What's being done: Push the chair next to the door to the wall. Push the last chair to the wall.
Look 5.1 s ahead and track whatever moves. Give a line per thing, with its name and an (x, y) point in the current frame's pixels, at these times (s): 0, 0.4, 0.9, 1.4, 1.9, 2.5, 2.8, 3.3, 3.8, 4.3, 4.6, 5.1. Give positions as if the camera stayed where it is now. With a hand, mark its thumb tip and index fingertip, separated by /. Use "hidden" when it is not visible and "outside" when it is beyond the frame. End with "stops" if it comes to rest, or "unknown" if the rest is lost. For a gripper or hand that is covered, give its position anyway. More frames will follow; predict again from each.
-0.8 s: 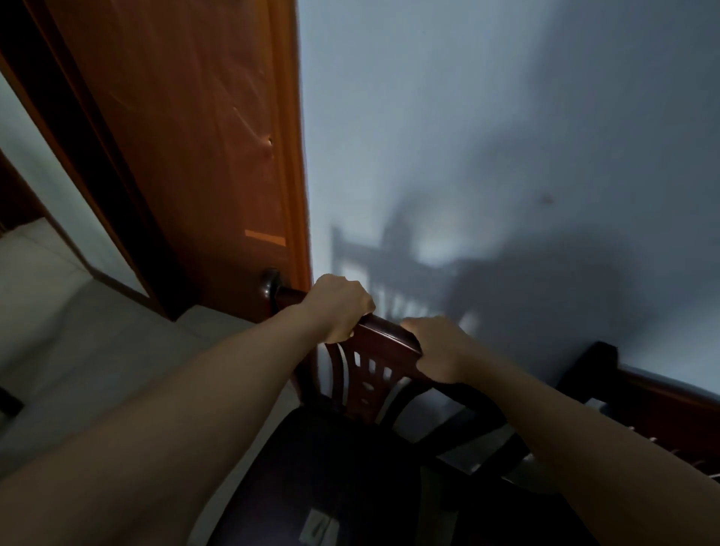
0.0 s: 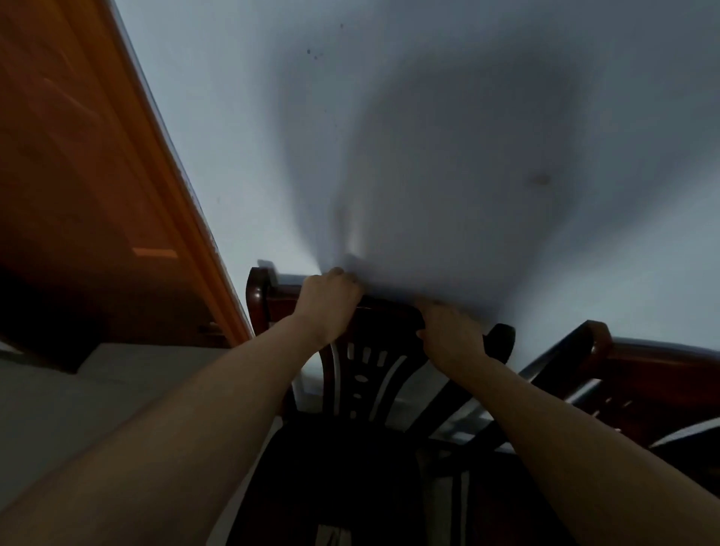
dark wooden chair with seat sticker: (358, 419) (354, 427) (357, 465) (357, 465) (357, 465) hidden hidden hidden hidden hidden hidden hidden
left hand: (343, 298)/(357, 290) (336, 325)/(353, 285) (297, 440)/(309, 357) outside outside unknown
right hand: (425, 324)/(417, 305) (407, 355)/(418, 298) (356, 442)/(358, 379) outside/(154, 528) outside outside outside outside unknown

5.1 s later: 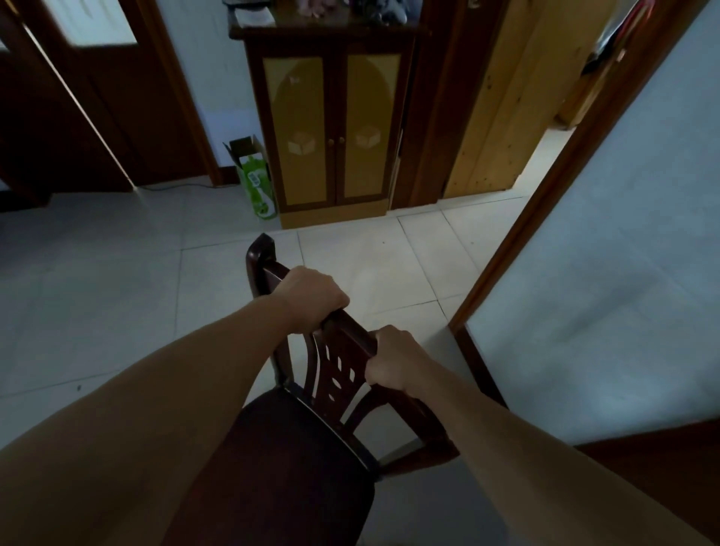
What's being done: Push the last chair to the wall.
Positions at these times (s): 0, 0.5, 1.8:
dark wooden chair: (326, 411) (376, 386) (514, 346)
left hand: (321, 311)/(329, 305) (399, 277)/(409, 270) (651, 230)/(647, 231)
right hand: (370, 376)/(364, 365) (451, 363)/(435, 339) (675, 280)/(685, 262)

